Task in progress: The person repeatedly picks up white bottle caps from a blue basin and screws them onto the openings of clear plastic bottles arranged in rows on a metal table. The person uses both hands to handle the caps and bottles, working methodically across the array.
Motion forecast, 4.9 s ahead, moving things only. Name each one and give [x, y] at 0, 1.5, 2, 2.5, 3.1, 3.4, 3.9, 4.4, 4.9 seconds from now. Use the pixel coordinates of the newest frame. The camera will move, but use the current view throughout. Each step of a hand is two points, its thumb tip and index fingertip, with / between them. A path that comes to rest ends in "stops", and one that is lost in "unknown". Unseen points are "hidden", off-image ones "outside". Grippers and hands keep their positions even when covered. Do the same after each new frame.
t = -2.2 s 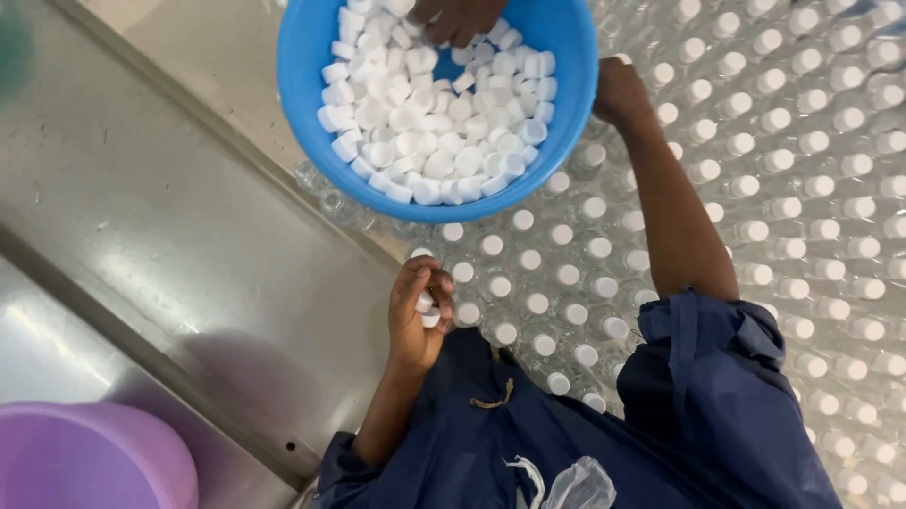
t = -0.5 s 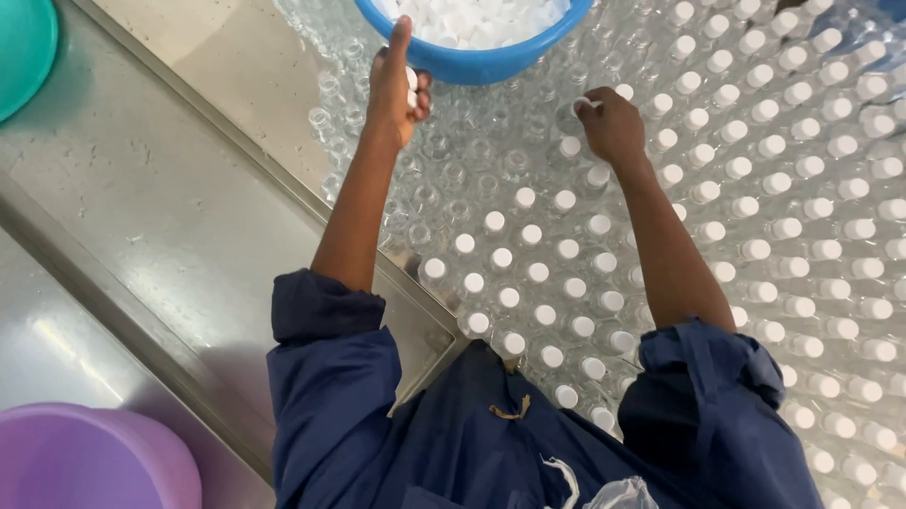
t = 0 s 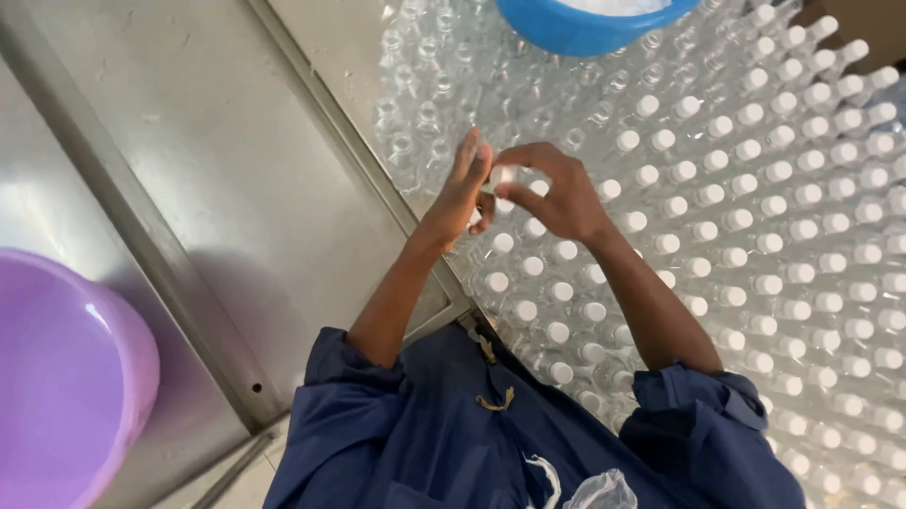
handful of white bottle caps: [474, 215] hidden hidden hidden [433, 156] [430, 183] [412, 209] [387, 266] [387, 260]
white bottle cap: [503, 177] [450, 179] [442, 181] [454, 177] stops
white bottle cap: hidden hidden hidden hidden [428, 100] [422, 124] [485, 151] [496, 165] [497, 171]
right hand: [495, 184]/[497, 150] [447, 181]/[455, 177] [435, 182]/[445, 179] [520, 100]/[517, 94] [436, 104]/[421, 77] [432, 115]/[411, 102] [482, 160]/[486, 124] [492, 161]/[495, 154] [488, 169]/[496, 166]

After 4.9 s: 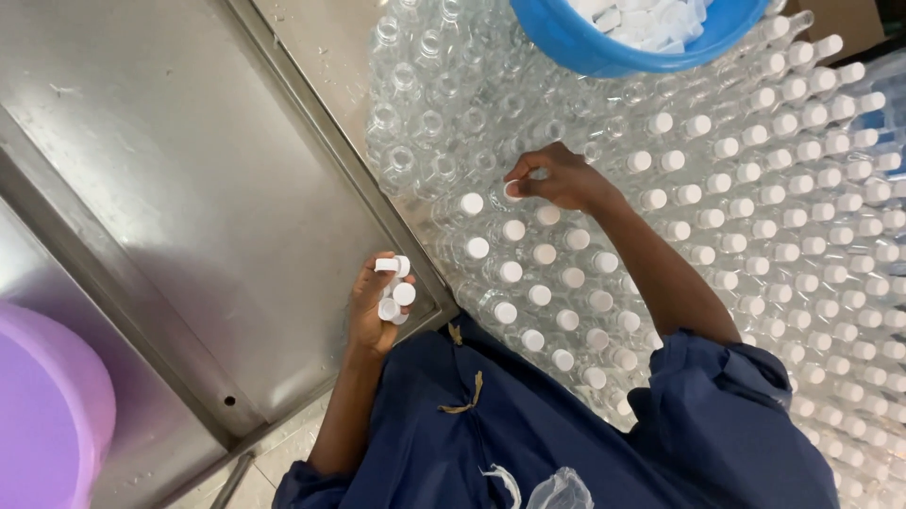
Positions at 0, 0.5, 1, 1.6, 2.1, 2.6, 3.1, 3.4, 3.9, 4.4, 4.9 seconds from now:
handful of white bottle caps: [395, 288] [441, 305] [435, 315] [427, 306] [462, 303] [494, 340] [469, 333] [469, 326] [461, 310] [477, 325] [488, 358]
white bottle cap: hidden hidden hidden hidden hidden [532, 258] [589, 152] [586, 150] [582, 154] [590, 156] [590, 156]
left hand: [390, 265]/[392, 254] [443, 273]/[453, 263] [433, 286]/[446, 274] [425, 277]/[436, 267] [462, 271]/[474, 261] [502, 301]/[522, 301] [471, 295]/[491, 290] [471, 291]/[490, 287] [462, 275]/[481, 272] [476, 285]/[495, 267] [496, 307]/[525, 304]
right hand: [504, 187]/[508, 180] [467, 294]/[456, 267] [566, 161]/[565, 164] [552, 163]/[546, 162] [550, 160]/[553, 165] [531, 269]/[528, 239] [589, 146]/[585, 141] [586, 146]/[583, 141] [578, 149]/[573, 142] [571, 182]/[589, 144] [522, 292]/[514, 280]

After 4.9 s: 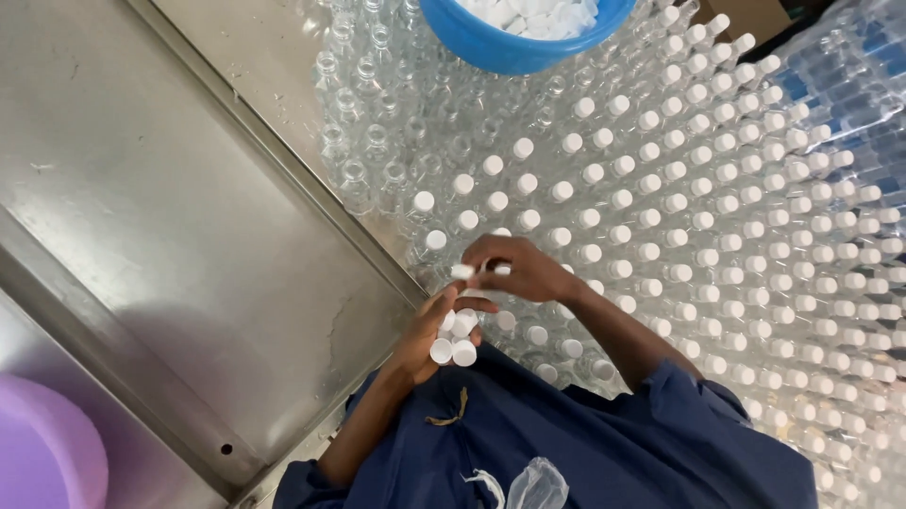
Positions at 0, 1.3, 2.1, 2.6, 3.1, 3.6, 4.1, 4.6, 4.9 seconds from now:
handful of white bottle caps: [456, 338] [428, 307] [436, 325] [453, 353] [454, 359] [442, 355] [443, 346] [429, 324] [418, 306]
white bottle cap: [463, 271] [544, 113] [543, 115] [549, 111] stops
left hand: [453, 286]/[484, 284] [417, 271]/[442, 264] [411, 278]/[443, 290] [400, 291]/[468, 326] [442, 296]/[477, 332] [428, 294]/[462, 325] [429, 289]/[462, 317] [411, 274]/[443, 295] [391, 270]/[418, 277]
right hand: [477, 271]/[468, 261] [542, 104]/[544, 116] [527, 128]/[538, 108] [437, 330]/[431, 322] [434, 144]/[439, 142] [434, 154]/[430, 148] [429, 168]/[431, 159] [439, 171]/[441, 158] [426, 175]/[418, 151]

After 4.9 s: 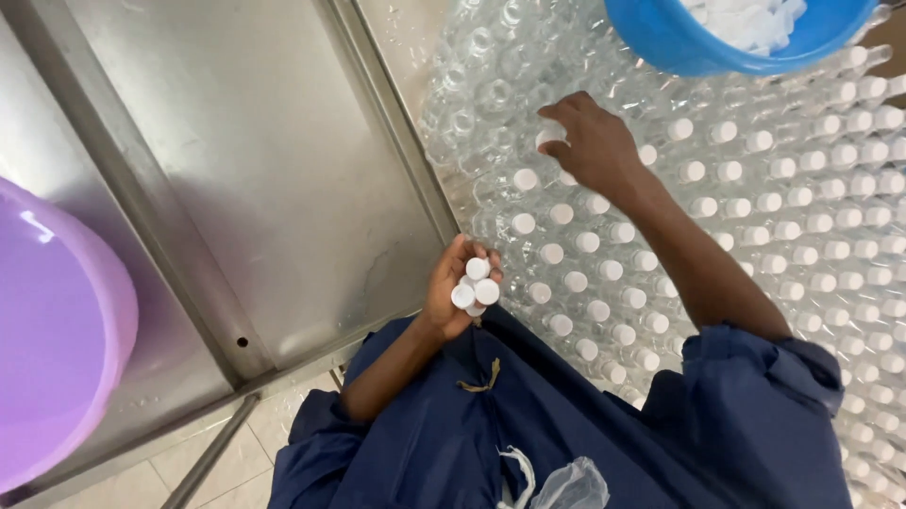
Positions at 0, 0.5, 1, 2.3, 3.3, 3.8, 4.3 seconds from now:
handful of white bottle caps: [476, 287] [482, 306] [463, 307] [470, 287] [447, 297] [455, 286] [493, 298]
white bottle cap: hidden [509, 273] [583, 131] stops
left hand: [459, 242]/[485, 259] [474, 263]/[495, 276] [462, 271]/[482, 281] [464, 256]/[480, 261] [442, 265]/[457, 270] [450, 259]/[466, 262] [486, 259]/[514, 256]
right hand: [533, 160]/[533, 131] [513, 281]/[509, 255] [579, 139]/[579, 116] [493, 272]/[504, 241] [624, 112]/[611, 114] [607, 120]/[606, 114] [532, 246]/[535, 215]

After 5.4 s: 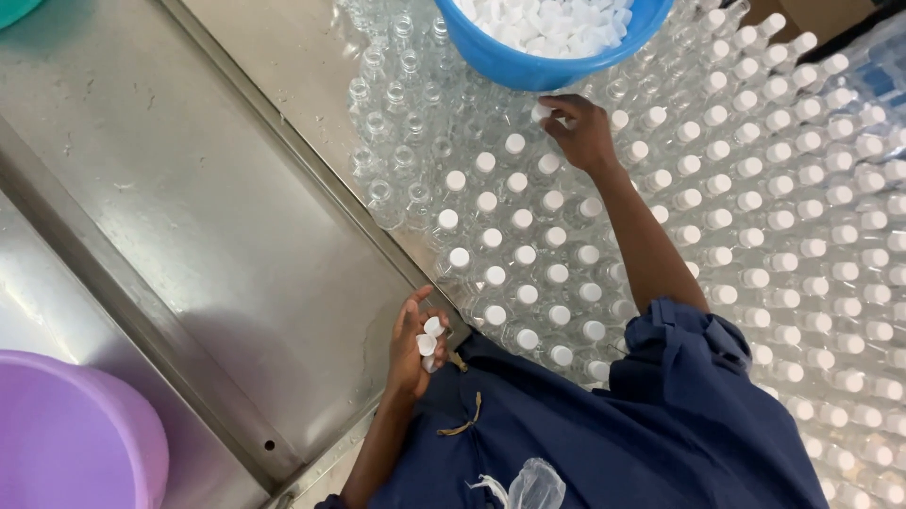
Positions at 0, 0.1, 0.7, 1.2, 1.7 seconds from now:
handful of white bottle caps: [429, 341] [435, 342] [425, 333] [430, 318] [440, 338]
left hand: [409, 305]/[431, 291] [418, 303]/[439, 293] [413, 297]/[430, 290] [418, 283]/[439, 279] [432, 306]/[444, 290]
right hand: [544, 122]/[543, 100] [539, 121]/[537, 104] [540, 118]/[538, 113] [539, 118]/[542, 119] [491, 200]/[488, 173]

